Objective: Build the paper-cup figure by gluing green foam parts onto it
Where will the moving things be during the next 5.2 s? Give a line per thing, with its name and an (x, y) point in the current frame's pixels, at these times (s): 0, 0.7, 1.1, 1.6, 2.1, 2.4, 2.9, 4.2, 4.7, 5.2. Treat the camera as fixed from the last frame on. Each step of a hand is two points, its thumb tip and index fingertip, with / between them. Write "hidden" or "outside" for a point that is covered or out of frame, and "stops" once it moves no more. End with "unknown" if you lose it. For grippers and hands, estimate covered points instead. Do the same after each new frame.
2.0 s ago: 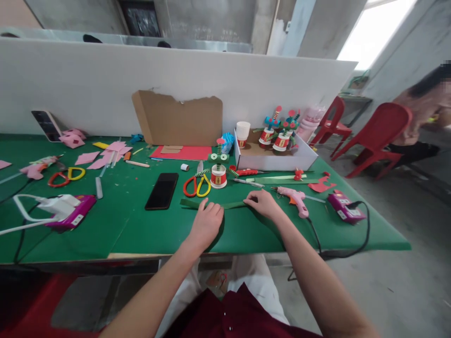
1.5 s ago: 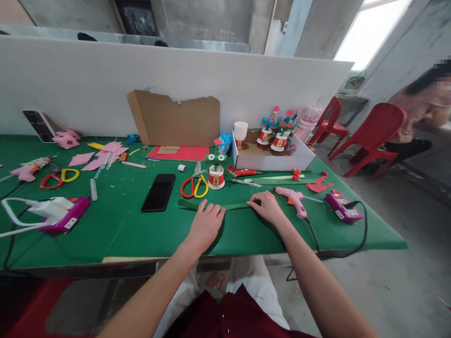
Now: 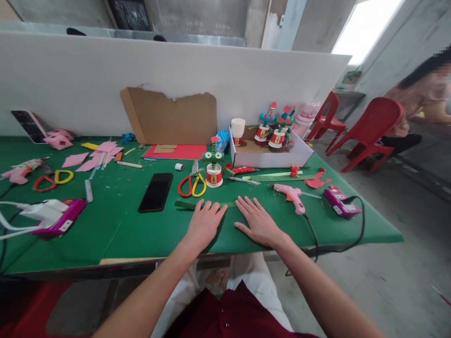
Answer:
left hand: (215, 215)/(225, 207) (213, 216)/(222, 210) (209, 160)/(208, 147) (217, 144)/(215, 138) (214, 150)/(216, 133) (211, 150)/(212, 134) (204, 150)/(207, 133) (207, 211)/(214, 211) (187, 159)/(193, 155) (194, 160)/(200, 153)
right hand: (233, 224)/(233, 202) (224, 179)/(217, 192) (217, 186)/(213, 198) (216, 186)/(212, 198) (216, 186)/(212, 198) (216, 185)/(212, 198) (216, 186)/(212, 198) (215, 186)/(211, 198) (220, 186)/(216, 193) (236, 143)/(231, 142)

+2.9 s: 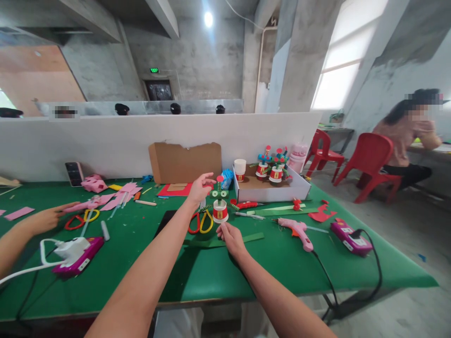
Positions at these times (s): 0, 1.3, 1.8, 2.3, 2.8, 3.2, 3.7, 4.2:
left hand: (210, 188)/(213, 174) (212, 248)/(220, 248) (196, 197)/(201, 193) (202, 198)/(207, 191) (205, 198)/(207, 193) (204, 198)/(207, 193) (206, 198)/(209, 195) (207, 199)/(211, 198)
right hand: (221, 221)/(217, 234) (220, 221)/(216, 234) (225, 221)/(221, 229) (237, 182)/(233, 181) (224, 190)/(226, 184) (222, 197)/(223, 189) (225, 201)/(221, 189) (229, 192)/(223, 189)

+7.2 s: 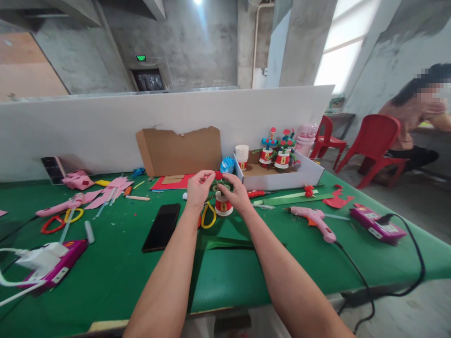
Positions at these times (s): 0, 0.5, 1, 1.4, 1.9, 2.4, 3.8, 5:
left hand: (216, 173)/(215, 174) (218, 174)/(217, 174) (218, 175)/(219, 175) (218, 175)/(219, 176) (218, 175)/(219, 175) (217, 174)/(218, 173) (218, 181)/(216, 180) (206, 177)/(207, 178)
right hand: (219, 184)/(217, 175) (220, 182)/(218, 178) (222, 181)/(220, 178) (222, 181)/(220, 179) (221, 182)/(219, 178) (222, 181)/(222, 176) (228, 178)/(224, 174) (245, 170)/(239, 175)

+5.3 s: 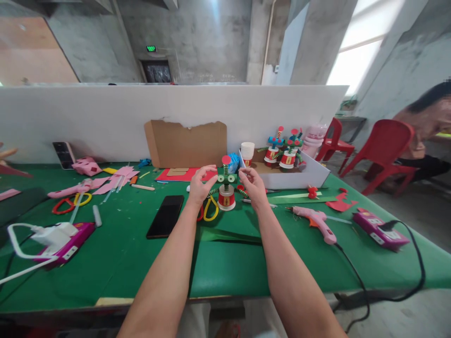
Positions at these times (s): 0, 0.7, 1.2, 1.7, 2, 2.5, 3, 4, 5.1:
left hand: (217, 176)/(216, 172) (216, 177)/(217, 173) (220, 180)/(221, 177) (220, 181)/(221, 179) (220, 179)/(221, 175) (218, 177)/(218, 172) (205, 170)/(207, 169) (211, 243)/(218, 230) (205, 187)/(210, 182)
right hand: (239, 172)/(238, 172) (241, 171)/(237, 170) (232, 178)/(229, 176) (231, 179)/(228, 177) (233, 176)/(229, 172) (238, 172)/(233, 169) (264, 169)/(257, 165) (230, 237)/(225, 230) (232, 219)/(229, 221)

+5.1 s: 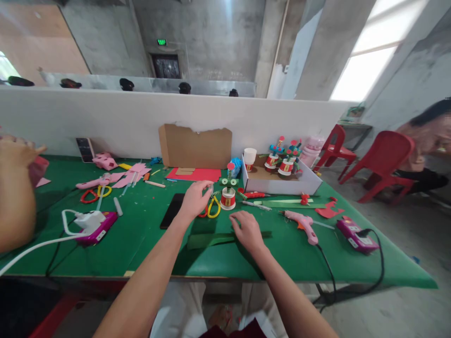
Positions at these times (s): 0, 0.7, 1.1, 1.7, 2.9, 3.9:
left hand: (210, 190)/(215, 185) (207, 245)/(210, 240) (204, 245)/(208, 246) (188, 240)/(187, 243) (211, 236)/(208, 238) (211, 235)/(209, 238)
right hand: (231, 218)/(228, 219) (218, 240)/(216, 242) (221, 243)/(217, 243) (224, 242)/(222, 242) (237, 235)/(239, 236) (227, 244)/(218, 242)

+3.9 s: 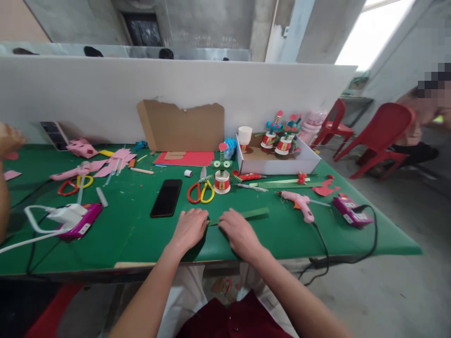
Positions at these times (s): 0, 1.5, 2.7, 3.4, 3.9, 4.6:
left hand: (206, 220)/(205, 223) (199, 221)/(196, 225) (183, 226)/(181, 231) (182, 223)/(180, 230) (230, 248)/(219, 219) (192, 254)/(187, 225)
right hand: (223, 228)/(214, 227) (206, 256)/(206, 225) unknown

